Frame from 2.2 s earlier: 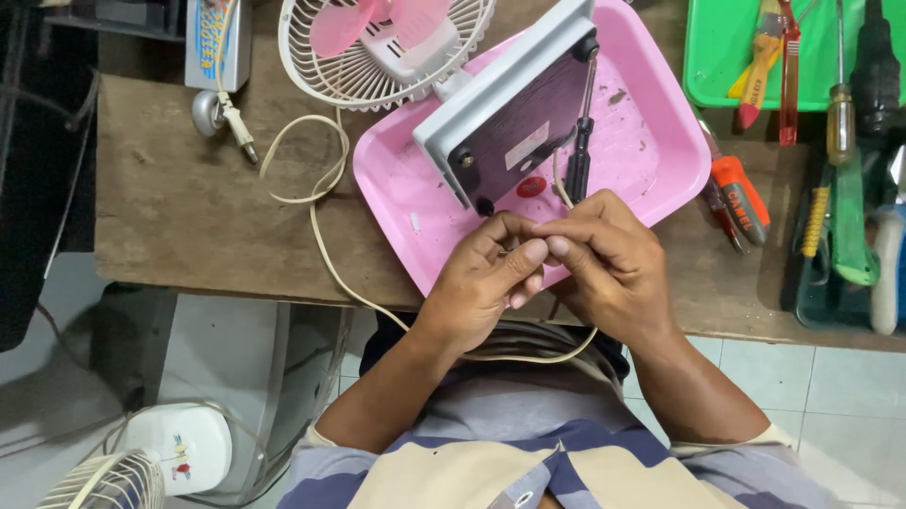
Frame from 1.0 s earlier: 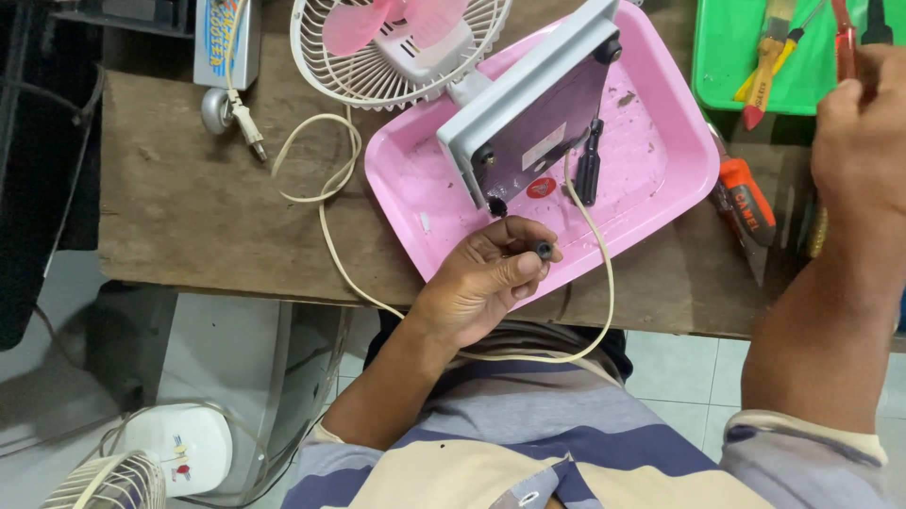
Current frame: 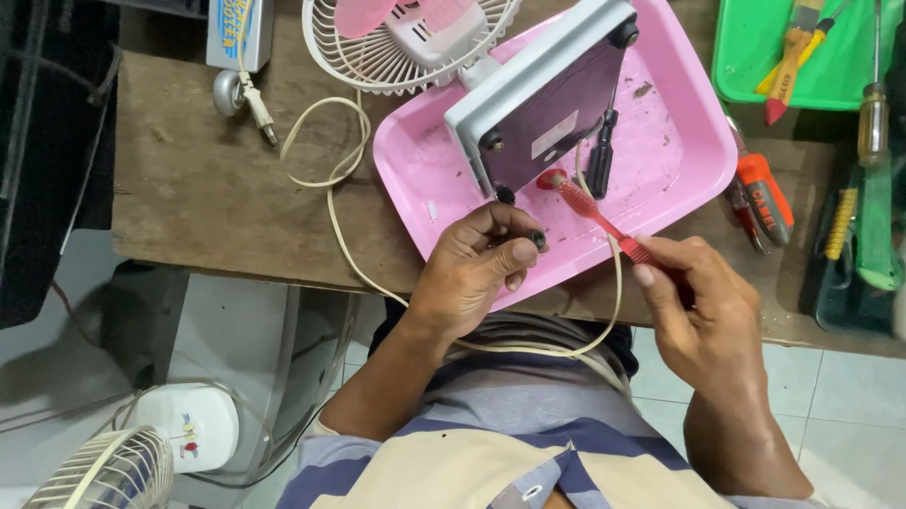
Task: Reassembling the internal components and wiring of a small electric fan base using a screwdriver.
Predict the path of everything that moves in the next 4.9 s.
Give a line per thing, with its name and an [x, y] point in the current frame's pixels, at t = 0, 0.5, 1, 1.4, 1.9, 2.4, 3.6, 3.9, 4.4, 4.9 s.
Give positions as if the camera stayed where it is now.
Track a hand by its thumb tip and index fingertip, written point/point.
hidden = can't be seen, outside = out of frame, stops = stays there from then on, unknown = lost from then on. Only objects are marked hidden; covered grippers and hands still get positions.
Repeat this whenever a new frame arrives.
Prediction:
red toothbrush: [620, 239] [610, 267] [627, 242] [607, 256] [608, 278] [608, 281] [608, 263] [579, 273] [576, 266] [595, 267]
right hand: [637, 274]/[636, 247] [633, 286]/[627, 262] [642, 273]/[639, 251] [633, 278]/[630, 254] [642, 301]/[627, 274] [652, 302]/[616, 282] [626, 293]/[620, 260] [594, 297]/[590, 268] [592, 289]/[591, 258] [604, 291]/[601, 261]

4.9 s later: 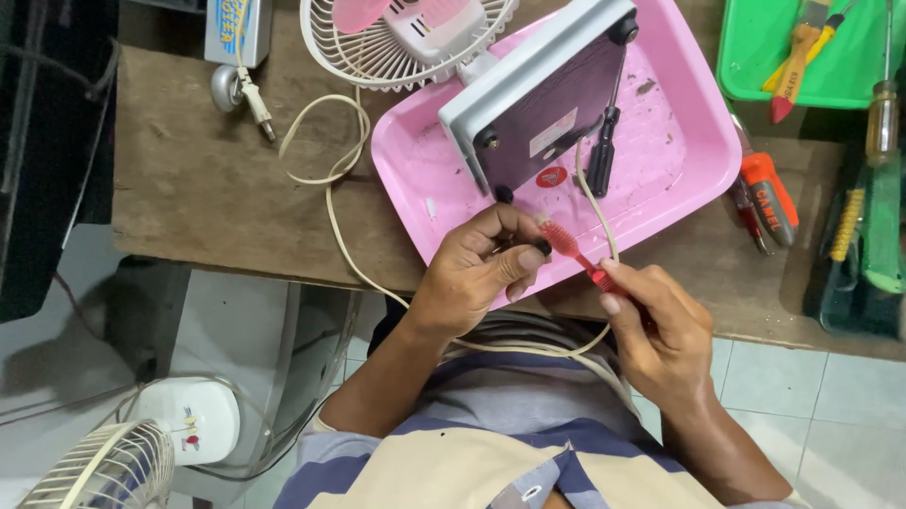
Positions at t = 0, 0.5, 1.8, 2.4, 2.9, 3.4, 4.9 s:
red toothbrush: [590, 269] [586, 270] [585, 268] [595, 262] [598, 249] [599, 264] [602, 260]

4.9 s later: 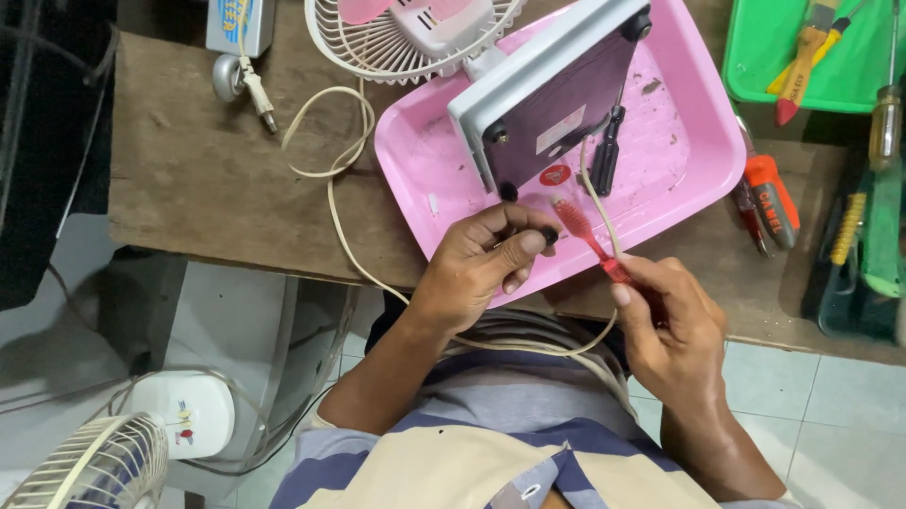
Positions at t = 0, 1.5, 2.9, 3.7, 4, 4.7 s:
red toothbrush: [604, 259] [615, 251] [597, 276] [597, 272] [598, 260] [619, 260]
left hand: [535, 238]/[548, 225] [532, 232]/[544, 221] [546, 246]/[558, 244] [554, 257]/[558, 262] [544, 256]/[555, 253] [552, 255]/[563, 249]
right hand: [613, 283]/[612, 258] [629, 277]/[628, 248] [612, 301]/[607, 273] [611, 296]/[606, 269] [611, 284]/[610, 259] [627, 283]/[624, 256]

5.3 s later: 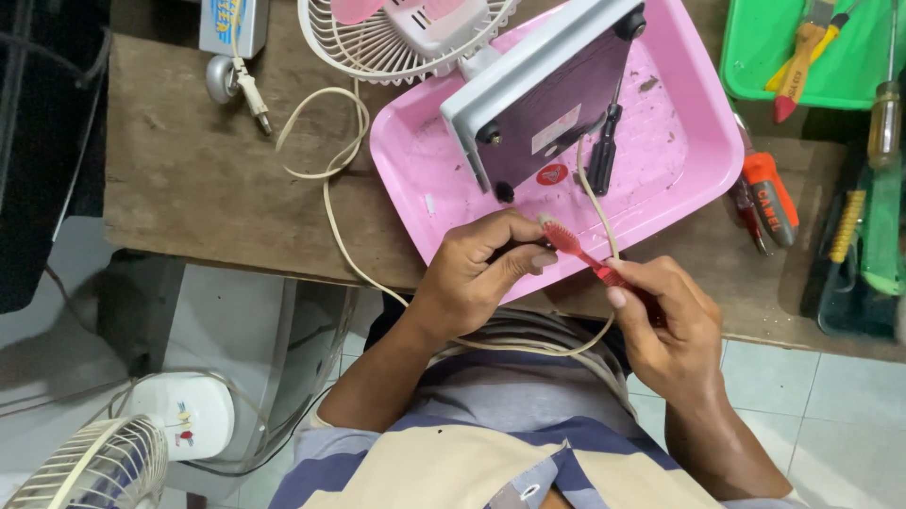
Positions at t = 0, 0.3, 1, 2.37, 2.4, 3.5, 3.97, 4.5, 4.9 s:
red toothbrush: [599, 267] [598, 269] [615, 267] [623, 266] [621, 267] [588, 296] [821, 56] [772, 55] [754, 77]
small black rubber foot: [548, 247] [546, 246] [541, 243] [536, 251] [537, 251] hidden [539, 227] [538, 227] [544, 235]
left hand: [551, 253]/[558, 249] [554, 259]/[561, 253] [543, 250]/[555, 242] [537, 269]/[544, 233] [538, 270]/[545, 235] [543, 254]/[551, 236] [532, 237]/[549, 220] [529, 233]/[550, 225] [537, 238]/[559, 230]
right hand: [607, 285]/[607, 260] [605, 285]/[605, 260] [621, 278]/[620, 251] [641, 282]/[630, 260] [639, 286]/[628, 263] [613, 309]/[602, 280] [841, 65]/[843, 59] [800, 67]/[806, 52] [661, 175]/[668, 166]

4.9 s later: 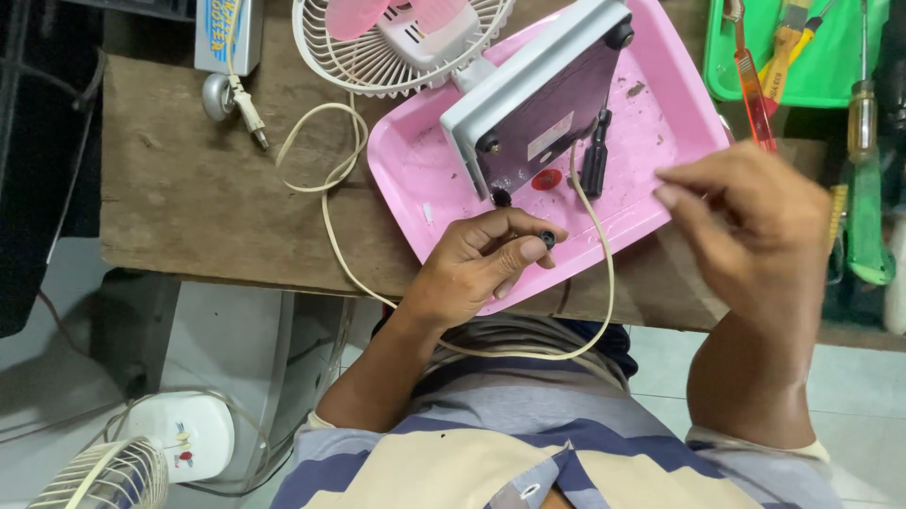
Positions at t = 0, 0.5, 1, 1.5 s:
small black rubber foot: [546, 239] [542, 218] [547, 221] [552, 237]
right hand: [658, 177]/[665, 168] [550, 274]/[554, 259] [551, 271]/[542, 252] [548, 269]/[549, 277]

